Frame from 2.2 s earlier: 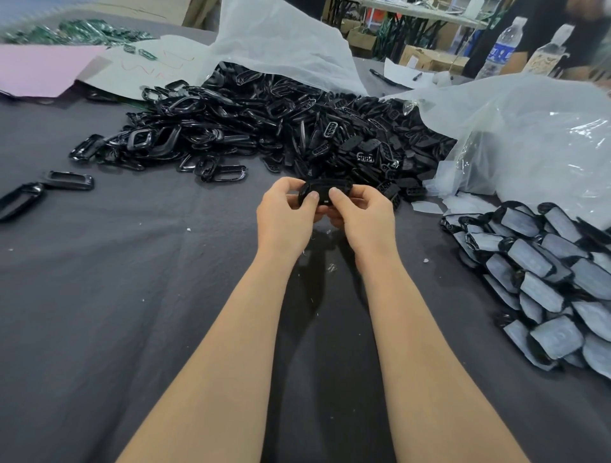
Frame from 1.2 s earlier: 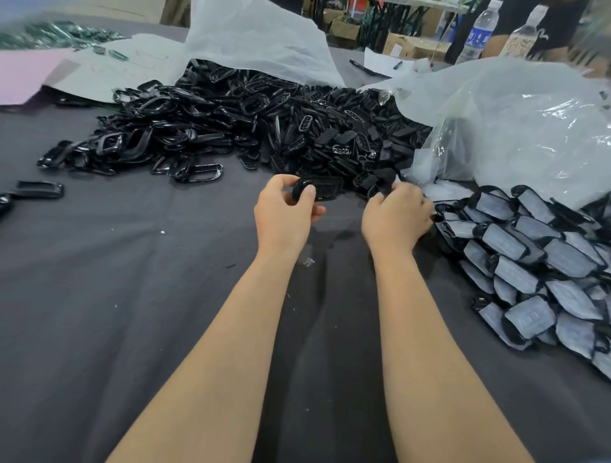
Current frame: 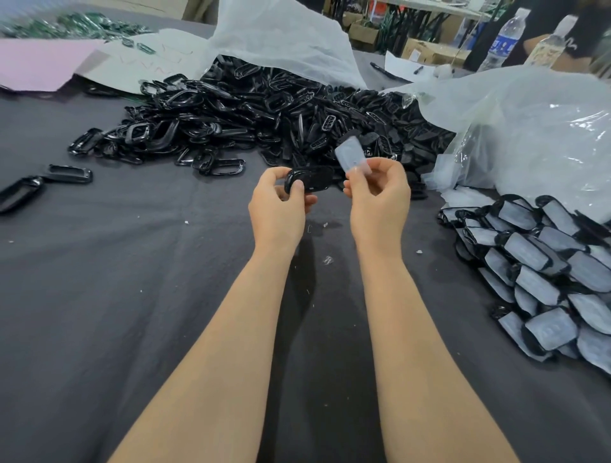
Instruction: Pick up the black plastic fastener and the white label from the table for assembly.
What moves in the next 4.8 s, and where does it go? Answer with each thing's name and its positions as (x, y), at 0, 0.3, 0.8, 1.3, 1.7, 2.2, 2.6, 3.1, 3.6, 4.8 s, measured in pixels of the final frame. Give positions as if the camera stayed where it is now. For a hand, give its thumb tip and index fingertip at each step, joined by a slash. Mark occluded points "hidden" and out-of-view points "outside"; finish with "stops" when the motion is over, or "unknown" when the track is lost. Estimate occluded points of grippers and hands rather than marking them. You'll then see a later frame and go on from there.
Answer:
black plastic fastener: (311, 179) (312, 180) (330, 177) (334, 178) (333, 182) (327, 184) (325, 187) (321, 179) (324, 182) (327, 186)
translucent white label: (351, 156) (317, 181) (332, 179) (334, 179) (335, 182) (328, 184) (326, 187) (322, 179) (325, 182) (328, 187)
left hand: (294, 178)/(292, 167) (297, 181)/(297, 165) (316, 182)/(317, 169) (321, 183)/(324, 172) (318, 173)/(325, 172) (320, 185)/(317, 179) (321, 187)/(323, 181) (321, 182)/(317, 179) (324, 182)/(321, 183) (326, 185)/(327, 183)
right hand: (356, 169)/(361, 163) (332, 176)/(334, 171) (345, 177)/(345, 177) (344, 178)/(351, 174) (346, 181)/(348, 180) (342, 179)/(342, 177) (336, 181)/(338, 178) (337, 178)/(342, 167) (339, 175)/(343, 176) (342, 180)/(346, 179)

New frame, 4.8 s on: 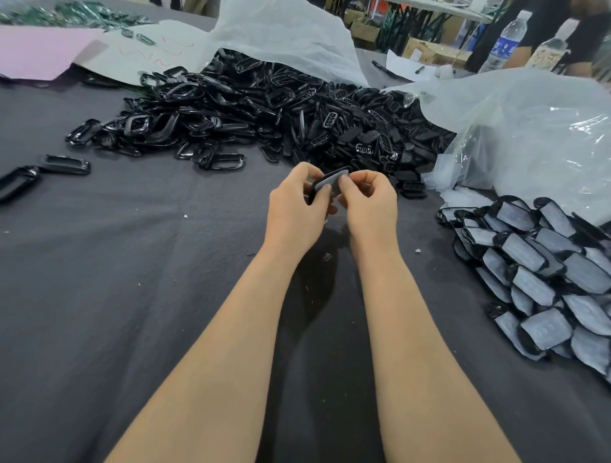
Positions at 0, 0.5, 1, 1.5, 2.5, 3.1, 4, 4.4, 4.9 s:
right hand: (343, 177)/(348, 176) (338, 176)/(346, 172) (336, 172)/(339, 173) (341, 172)/(350, 171) (338, 177)/(337, 173) (334, 173)/(340, 171) (333, 178)/(331, 178) stops

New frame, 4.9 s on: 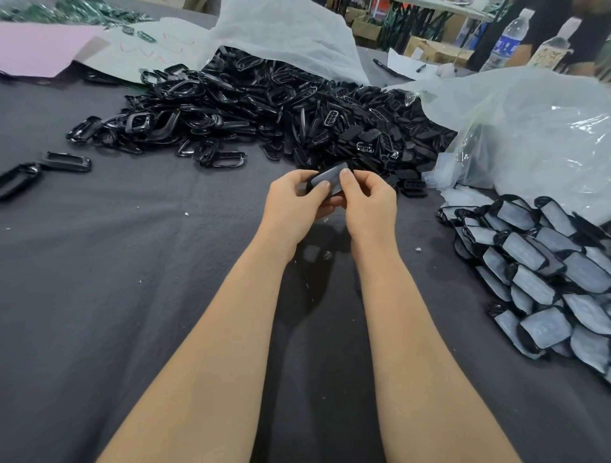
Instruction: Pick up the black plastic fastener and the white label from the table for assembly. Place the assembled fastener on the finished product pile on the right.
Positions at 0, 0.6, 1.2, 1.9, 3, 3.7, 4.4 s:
black plastic fastener: (328, 179) (325, 176) (326, 178) (325, 177) (344, 184) (516, 249) hidden
translucent white label: (329, 179) (327, 176) (328, 178) (328, 177) (348, 184) (516, 249) hidden
left hand: (326, 183)/(325, 175) (323, 183)/(320, 165) (312, 186)/(313, 169) (313, 185)/(316, 163) (340, 173)/(341, 169) (503, 226)/(498, 216) (298, 167)/(301, 156)
right hand: (345, 172)/(337, 177) (338, 178)/(332, 178) (347, 178)/(344, 176) (335, 184)/(341, 177) (362, 180)/(363, 181) (550, 246)/(549, 248) (339, 178)/(337, 162)

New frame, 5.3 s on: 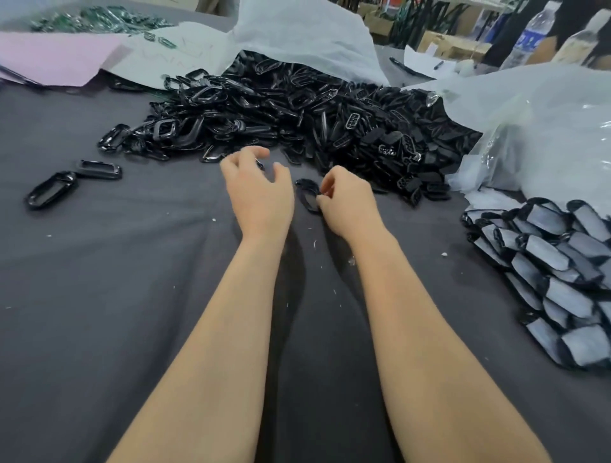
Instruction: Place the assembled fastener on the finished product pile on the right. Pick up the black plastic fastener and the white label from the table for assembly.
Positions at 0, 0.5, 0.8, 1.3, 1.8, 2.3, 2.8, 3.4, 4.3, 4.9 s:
black plastic fastener frame: (308, 195) (324, 190) (313, 179) (325, 180) (336, 184) (344, 183) (346, 186) (351, 178) (372, 174) (397, 164)
black plastic insert: hidden hidden hidden hidden (365, 182) (350, 183) (350, 186) (353, 178) (376, 173) (399, 163)
left hand: (273, 160)/(267, 148) (310, 178)/(321, 183) (293, 177)/(303, 165) (304, 177)/(308, 172) (315, 180)/(322, 171) (334, 184)/(332, 174) (338, 184)/(335, 176) (343, 176)/(339, 170) (361, 171)/(363, 170) (385, 164)/(387, 163)
right hand: (319, 194)/(322, 189) (371, 194)/(363, 174) (368, 194)/(371, 184) (361, 193)/(368, 194) (373, 182)/(372, 174) (366, 181)/(364, 179) (363, 181)/(367, 182) (368, 176)/(374, 181) (420, 165)/(427, 154) (447, 167)/(462, 166)

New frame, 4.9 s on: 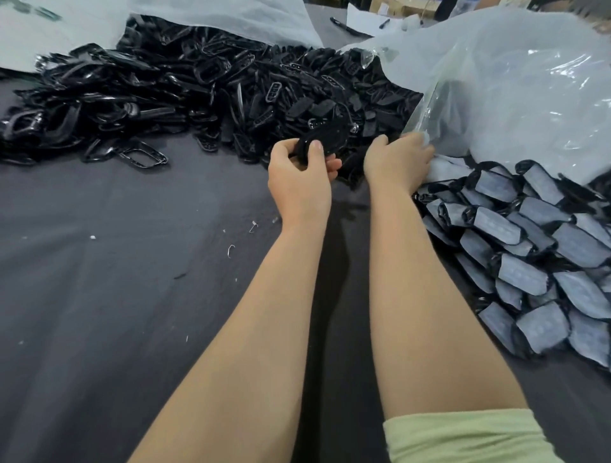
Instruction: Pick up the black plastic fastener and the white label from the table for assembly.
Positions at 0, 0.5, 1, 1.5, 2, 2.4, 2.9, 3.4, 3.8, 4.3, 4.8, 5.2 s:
black plastic fastener frame: (323, 140) (314, 129) (372, 133) (379, 125) (371, 124) (343, 120) (268, 128) (205, 143) (232, 158) (234, 157) (226, 148) (226, 145)
black plastic insert: (326, 138) (318, 127) (376, 130) (383, 122) (375, 122) (347, 117) (271, 124) (210, 140) (236, 156) (239, 155) (231, 146) (231, 142)
bunch of white labels: hidden hidden (393, 152) (398, 150) (397, 151) (376, 166) (324, 204) (211, 232) stops
left hand: (310, 142)/(309, 140) (302, 135)/(301, 136) (372, 130)/(367, 132) (369, 127)/(367, 130) (361, 128)/(358, 131) (332, 125)/(331, 124) (255, 134)/(253, 136) (191, 151)/(189, 154) (220, 164)/(219, 162) (221, 164)/(220, 163) (213, 158)/(210, 156) (210, 156)/(207, 153)
right hand: (388, 137)/(406, 134) (382, 126)/(394, 110) (405, 149)/(443, 140) (411, 150)/(441, 142) (400, 141)/(415, 140) (378, 159)/(391, 152) (284, 177)/(292, 159) (329, 158)/(319, 143) (277, 188)/(288, 156) (298, 166)/(293, 165) (287, 166)/(295, 163) (252, 194)/(241, 183)

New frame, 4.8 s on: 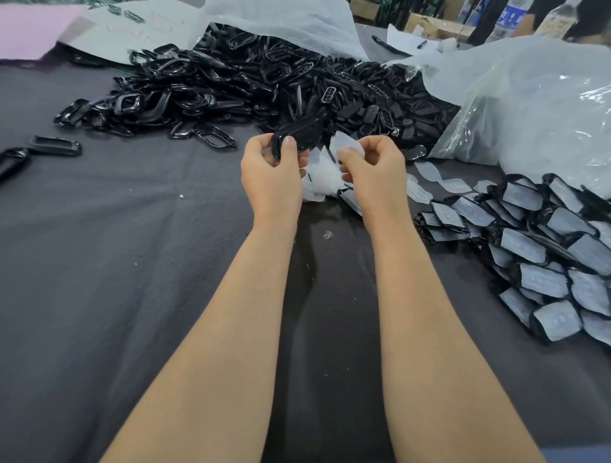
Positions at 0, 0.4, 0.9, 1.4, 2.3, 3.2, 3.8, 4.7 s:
black plastic fastener frame: (297, 135) (296, 132) (303, 138) (305, 141) (305, 137) (328, 139) (331, 145) (328, 149)
translucent white label: (346, 146) (350, 149) (354, 153) (350, 138) (329, 134) (332, 139) (335, 146) (332, 149)
left hand: (284, 142)/(283, 139) (283, 140)/(279, 138) (290, 141)/(289, 137) (294, 141)/(292, 137) (293, 141)/(294, 135) (318, 144)/(317, 137) (316, 147)/(317, 137) (326, 150)/(317, 142)
right hand: (343, 154)/(352, 151) (310, 176)/(304, 164) (356, 131)/(347, 127) (360, 135)/(362, 136) (343, 134)/(338, 124) (344, 140)/(349, 133) (346, 145)/(345, 146) (340, 150)/(338, 150)

